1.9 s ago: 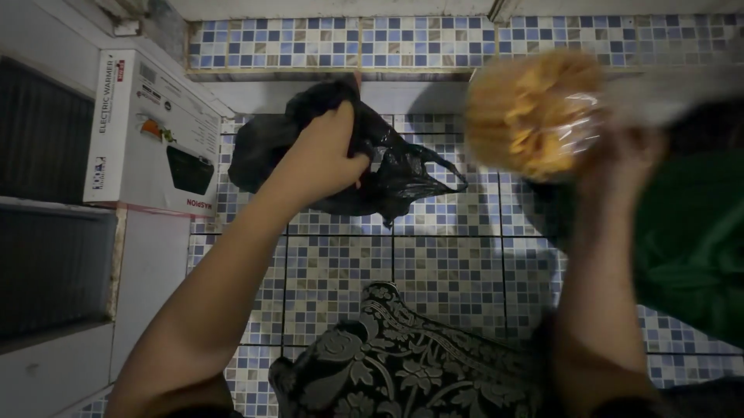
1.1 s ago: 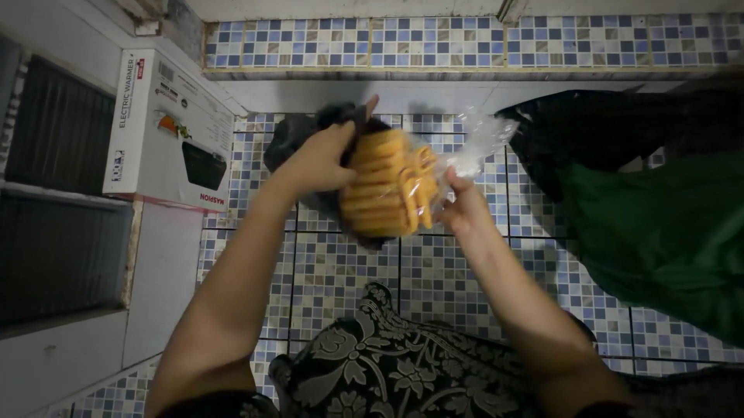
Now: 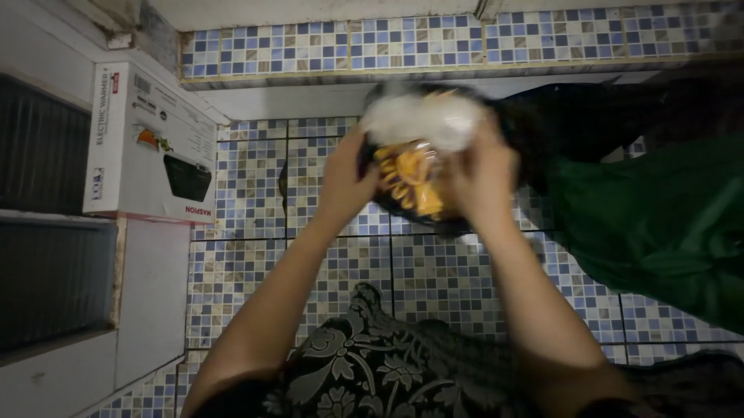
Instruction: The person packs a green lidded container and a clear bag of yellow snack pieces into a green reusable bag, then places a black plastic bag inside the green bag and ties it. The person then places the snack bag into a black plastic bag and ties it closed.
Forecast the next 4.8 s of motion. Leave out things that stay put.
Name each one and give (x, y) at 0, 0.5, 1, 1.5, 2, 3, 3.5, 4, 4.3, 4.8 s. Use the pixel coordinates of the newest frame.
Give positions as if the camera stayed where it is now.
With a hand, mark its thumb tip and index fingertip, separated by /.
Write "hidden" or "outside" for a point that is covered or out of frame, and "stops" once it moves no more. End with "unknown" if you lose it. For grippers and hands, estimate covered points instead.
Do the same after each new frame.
clear bag of yellow snacks: (416, 165) (395, 175) (412, 188) hidden hidden hidden hidden hidden hidden hidden
black plastic bag: (436, 163) (416, 169) (429, 179) (445, 179) (439, 191) (437, 193) (439, 181) (437, 194) (434, 194) (446, 191)
left hand: (374, 165)/(373, 121) (343, 177)/(338, 137) (351, 174)/(348, 123) (437, 131)/(442, 111) (460, 175)/(451, 106) (439, 156)/(448, 127) (433, 136)/(438, 138) (436, 151)/(446, 124) (438, 152)/(443, 129) (460, 170)/(448, 142)
right hand: (450, 149)/(460, 114) (421, 177)/(417, 159) (484, 202)/(529, 178) (493, 132)/(503, 125) (475, 115)/(477, 115) (435, 166)/(429, 145) (464, 141)/(490, 144) (435, 161)/(444, 151) (438, 156)/(450, 157) (437, 127)/(427, 112)

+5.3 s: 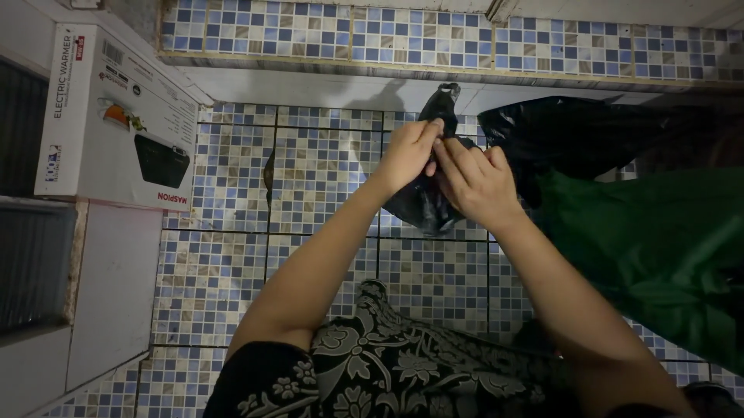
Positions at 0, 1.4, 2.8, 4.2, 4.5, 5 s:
black plastic bag: (427, 192) (435, 171) (439, 192) (433, 180) (446, 197) (473, 153)
black plastic bag: (564, 137) (564, 137) (564, 137) (564, 137) (564, 137) (623, 83)
left hand: (442, 120)/(444, 140) (390, 159)/(395, 153) (445, 160)/(457, 131) (408, 178)/(406, 173) (499, 170)/(493, 160) (702, 140)/(694, 108)
right hand: (444, 171)/(439, 144) (500, 141)/(498, 136) (456, 149)/(456, 144) (460, 156)/(460, 131) (464, 178)/(482, 147) (488, 204)/(491, 185)

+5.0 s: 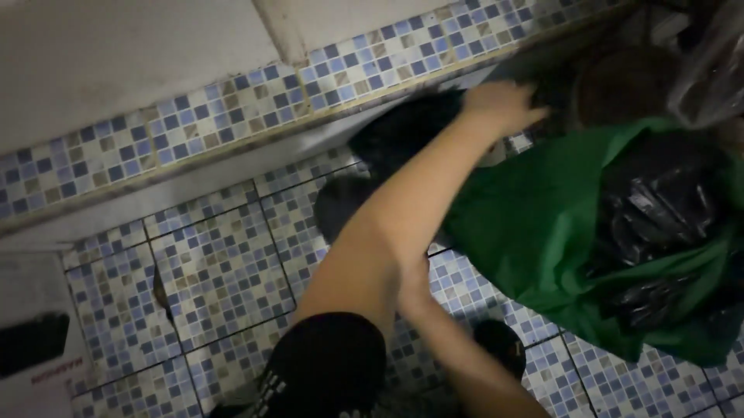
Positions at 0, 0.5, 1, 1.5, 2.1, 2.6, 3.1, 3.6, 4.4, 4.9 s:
black plastic bag: (346, 207) (365, 277) (353, 290) (353, 290) (353, 290) (377, 258) (401, 220) (273, 264) (288, 304) (310, 280)
black plastic bag: (413, 128) (317, 167) (279, 220) (275, 263) (256, 249) (211, 271) (286, 299) (214, 325) (282, 329) (284, 317)
left hand: (550, 113)/(536, 80) (255, 195)/(244, 214) (310, 314)/(306, 299) (265, 297)/(266, 289) (207, 252)/(199, 247) (178, 254)/(160, 247) (242, 217)/(259, 196) (177, 278)/(166, 236) (233, 285)/(244, 260) (240, 319)/(208, 278)
right hand: (382, 250)/(380, 228) (360, 292)/(355, 275) (312, 227)/(309, 199) (316, 230)/(304, 209) (380, 314)/(345, 248) (417, 230)/(404, 202) (498, 251)/(495, 190) (307, 239)/(304, 219) (281, 318)/(258, 284) (352, 263)/(354, 256)

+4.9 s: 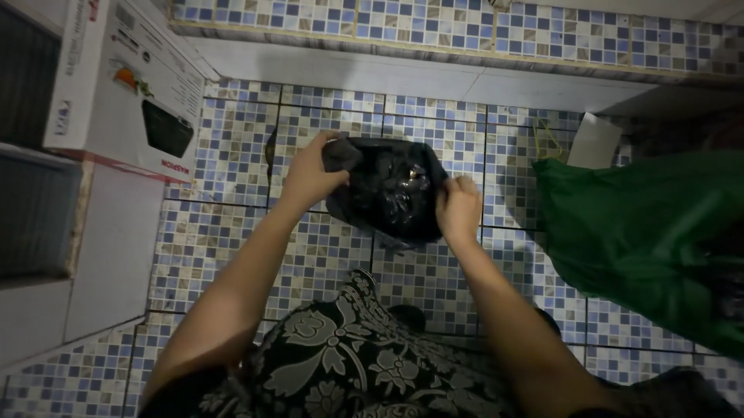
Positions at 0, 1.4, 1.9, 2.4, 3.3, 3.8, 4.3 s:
black plastic bag: (384, 197) (464, 169) (503, 145) (558, 106) (668, 11) stops
left hand: (352, 179)/(341, 132) (532, 97)/(554, 43) (543, 160)/(543, 100) (576, 101)/(576, 81) (641, 249)/(640, 254) outside outside
right hand: (443, 190)/(448, 184) (539, 88)/(534, 61) (584, 76)/(595, 53) (615, 37)/(633, 26) (662, 409)/(635, 406) outside outside

